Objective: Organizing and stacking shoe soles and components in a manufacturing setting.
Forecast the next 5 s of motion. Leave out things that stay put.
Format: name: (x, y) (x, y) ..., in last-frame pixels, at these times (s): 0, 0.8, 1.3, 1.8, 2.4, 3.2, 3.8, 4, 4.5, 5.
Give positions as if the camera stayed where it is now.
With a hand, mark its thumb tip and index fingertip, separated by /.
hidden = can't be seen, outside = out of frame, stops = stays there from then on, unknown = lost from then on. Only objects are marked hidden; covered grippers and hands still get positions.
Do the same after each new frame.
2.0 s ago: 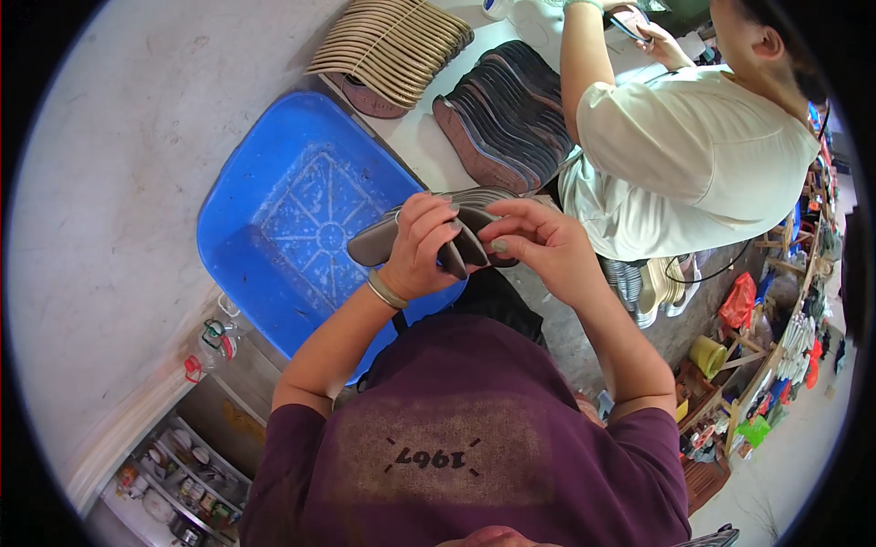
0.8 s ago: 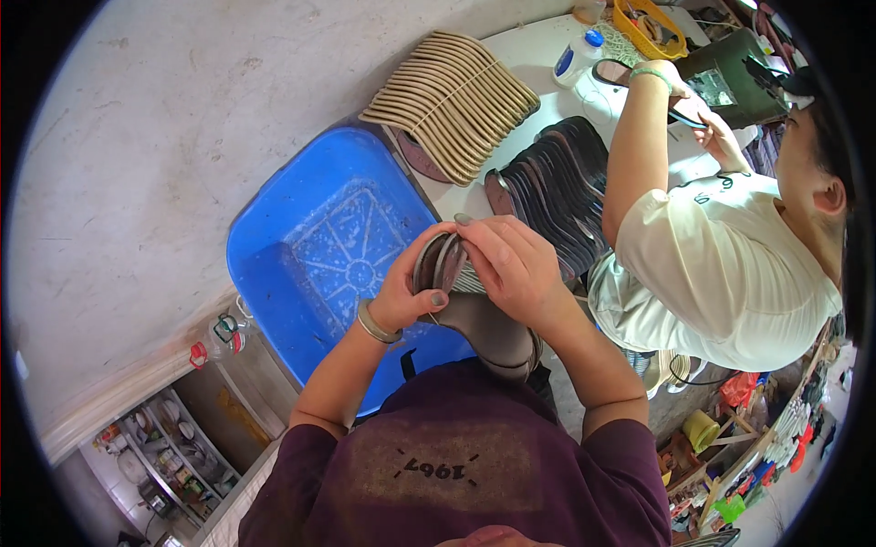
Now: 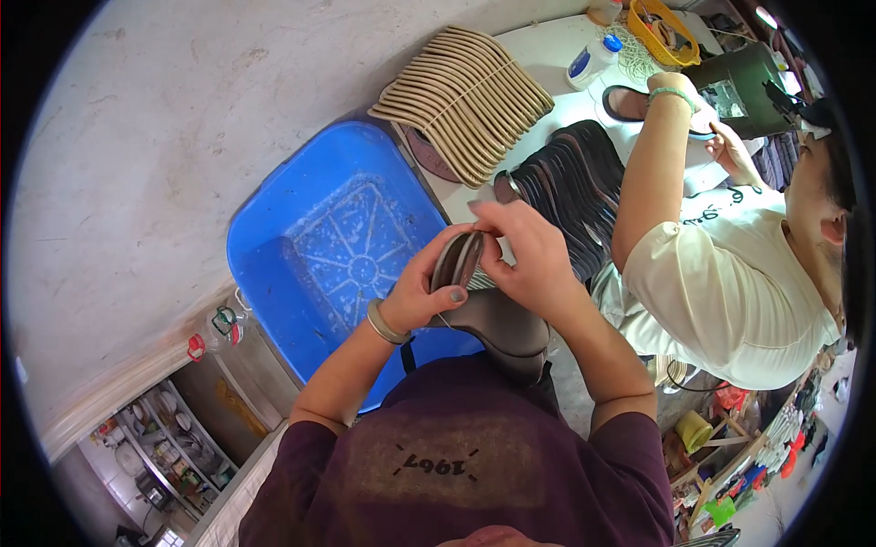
tied bundle of grey shoe soles: (476, 298) (491, 317) (485, 316) (484, 317) (483, 323) (489, 320) (484, 319) stops
left hand: (463, 294)/(471, 226) (523, 336)/(528, 295) (517, 337)/(532, 304) (513, 342)/(531, 311) (521, 343)/(528, 310) (481, 333)/(488, 282) (472, 325)/(475, 272) (471, 324)/(472, 272) (495, 333)/(500, 287) (508, 340)/(512, 296)
right hand: (493, 235)/(475, 199) (553, 320)/(566, 267) (551, 325)/(549, 277) (555, 335)/(540, 295) (523, 331)/(534, 327) (505, 298)/(497, 291) (483, 288)/(477, 282) (480, 283)/(472, 275) (512, 309)/(491, 264) (502, 324)/(481, 264)

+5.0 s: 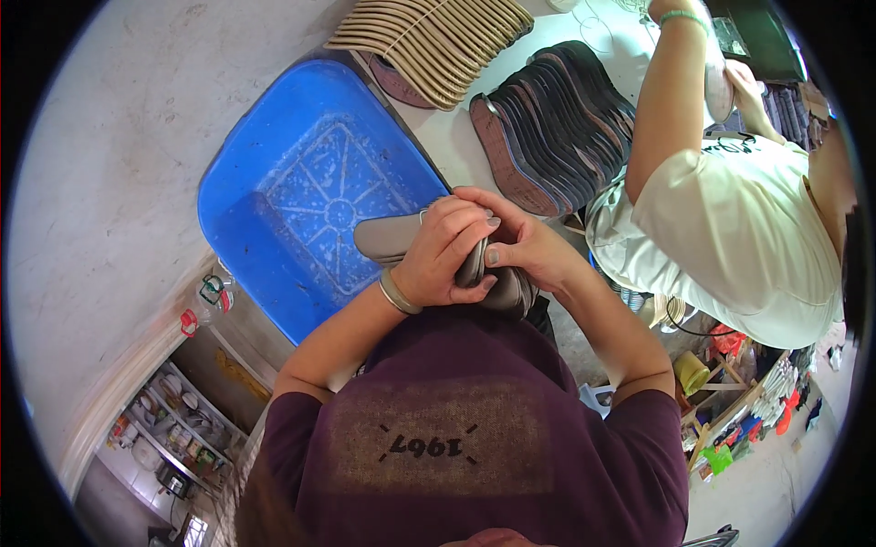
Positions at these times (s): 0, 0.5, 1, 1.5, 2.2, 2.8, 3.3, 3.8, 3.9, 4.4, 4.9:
tied bundle of grey shoe soles: (458, 254) (456, 256) (458, 252) (469, 255) (470, 244) (463, 250) (468, 251) (491, 244) (492, 242) (510, 240) (494, 256)
left hand: (494, 276)/(493, 227) (479, 288)/(477, 227) (437, 268)/(439, 196) (504, 282)/(500, 218) (509, 336)/(503, 265) (520, 326)/(528, 295) (541, 310)/(547, 232) (531, 289)/(556, 242) (524, 282)/(554, 237) (537, 276)/(575, 237) (521, 301)/(540, 278)
right hand: (485, 259)/(457, 193) (465, 246)/(449, 203) (488, 207)/(454, 194) (518, 278)/(505, 224) (517, 280)/(518, 236) (529, 285)/(530, 239) (552, 272)/(558, 238) (572, 251)/(574, 235) (590, 258)/(596, 240) (589, 254)/(580, 242) (562, 310)/(561, 283)

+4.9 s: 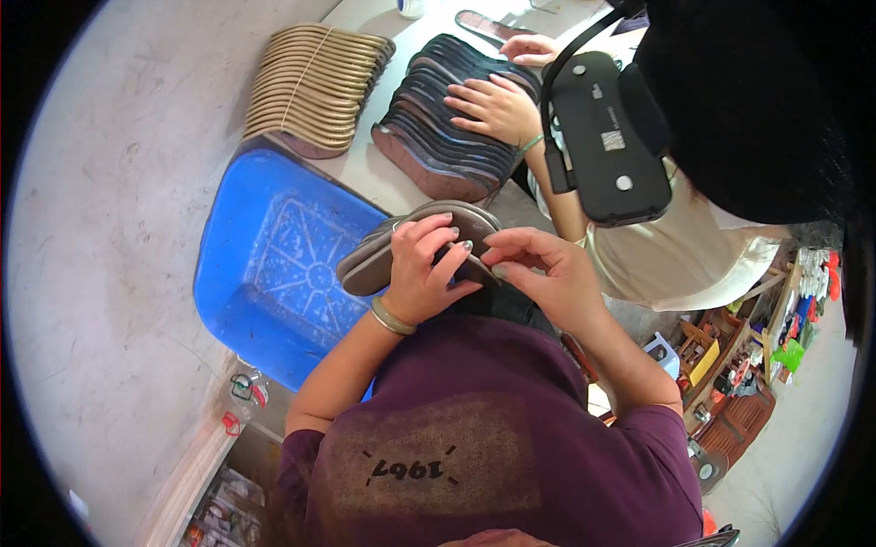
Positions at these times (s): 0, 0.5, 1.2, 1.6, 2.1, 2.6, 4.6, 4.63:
tied bundle of grey shoe soles: (420, 246) (418, 252) (414, 254) (411, 257) (405, 257) (402, 254) (438, 259) (437, 258)
left hand: (476, 279)/(469, 246) (472, 284)/(466, 279) (478, 289)/(471, 275) (473, 290)/(462, 254) (473, 294)/(467, 254) (475, 295)/(471, 251) (410, 253)/(404, 232) (408, 249)/(401, 230)
right hand: (503, 266)/(489, 241) (484, 296)/(469, 255) (481, 297)/(467, 248) (496, 266)/(485, 251) (492, 276)/(492, 278) (491, 271)/(498, 231) (440, 217)/(423, 226) (439, 216)/(422, 224)

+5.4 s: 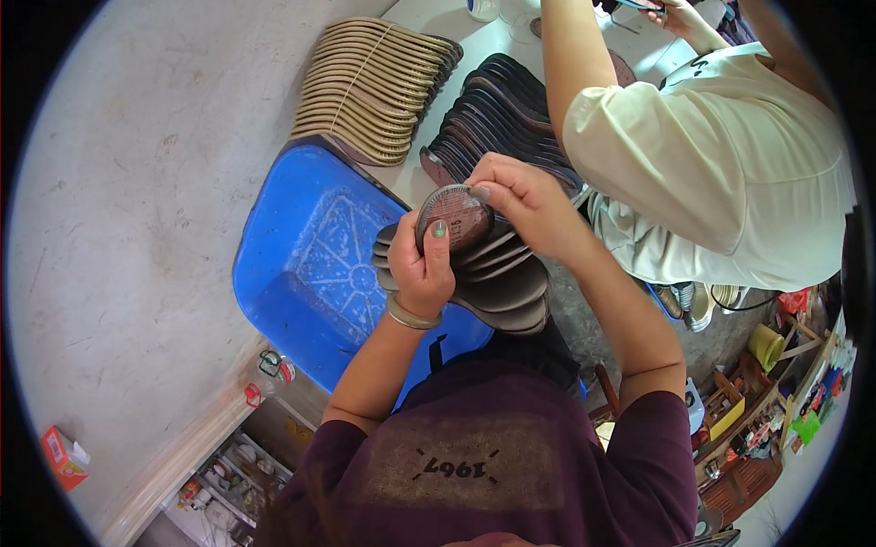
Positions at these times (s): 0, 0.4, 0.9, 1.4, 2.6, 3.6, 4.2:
tied bundle of grey shoe soles: (468, 267) (461, 260) (468, 278) (461, 269) (387, 333) (393, 289) (398, 274)
left hand: (438, 224)/(440, 211) (427, 220)/(433, 206) (461, 320)/(471, 222) (457, 284)/(433, 207) (371, 393)/(337, 336) (373, 305)/(387, 293) (371, 290)/(392, 280)
right hand: (477, 191)/(475, 196) (550, 186)/(531, 176) (491, 319)/(501, 279) (494, 280)/(514, 242) (412, 350)/(421, 249) (390, 279)/(390, 255) (413, 263)/(413, 251)

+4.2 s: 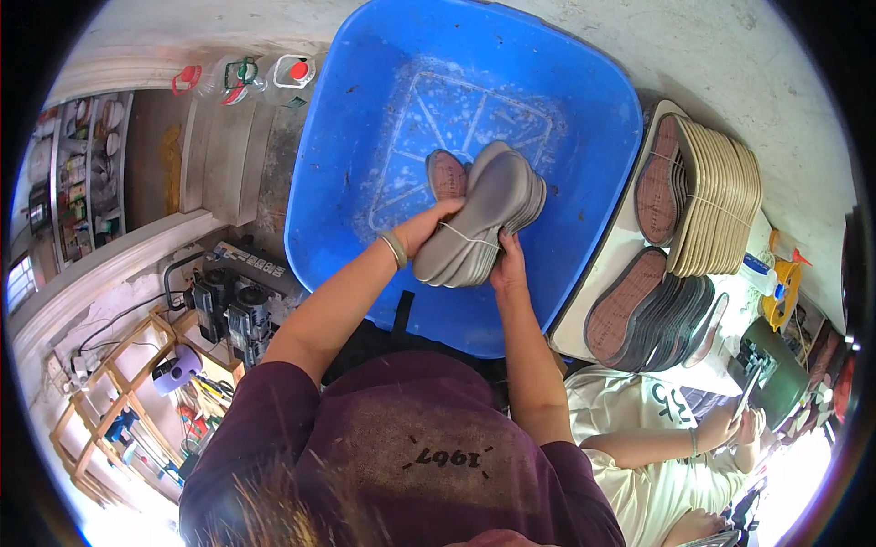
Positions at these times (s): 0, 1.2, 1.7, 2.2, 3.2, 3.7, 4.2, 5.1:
tied bundle of grey shoe soles: (482, 216) (475, 221) (470, 220) (478, 221) (423, 270) (437, 348) (441, 343) (505, 354)
left hand: (460, 200)/(475, 214) (452, 214)/(423, 167) (443, 214)/(442, 191) (456, 203)/(439, 189) (381, 282)/(426, 206) (410, 347)/(464, 284) (416, 355)/(451, 283) (479, 385)/(479, 264)
right hand: (500, 229)/(503, 213) (495, 237)/(518, 228) (489, 239)/(528, 232) (490, 247)/(522, 237) (455, 372)/(472, 331) (489, 412)/(544, 365) (502, 375)/(553, 336) (527, 403)/(563, 333)

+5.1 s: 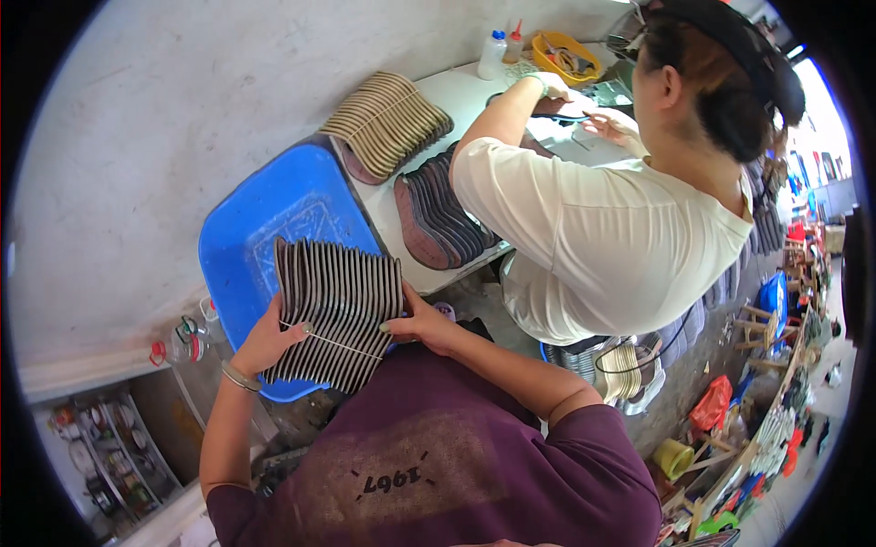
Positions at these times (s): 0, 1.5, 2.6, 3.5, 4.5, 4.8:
tied bundle of grey shoe soles: (335, 312) (325, 304) (255, 221) (162, 191) (318, 245) (340, 260)
left hand: (309, 329)/(284, 285) (294, 311)/(283, 274) (168, 211)/(214, 170) (83, 198)/(100, 161) (267, 261)/(295, 237) (285, 264)/(314, 247)
right hand: (386, 328)/(388, 276) (368, 321)/(379, 277) (334, 240)/(311, 215) (239, 145)/(213, 152) (398, 293)/(359, 292) (426, 294)/(389, 296)

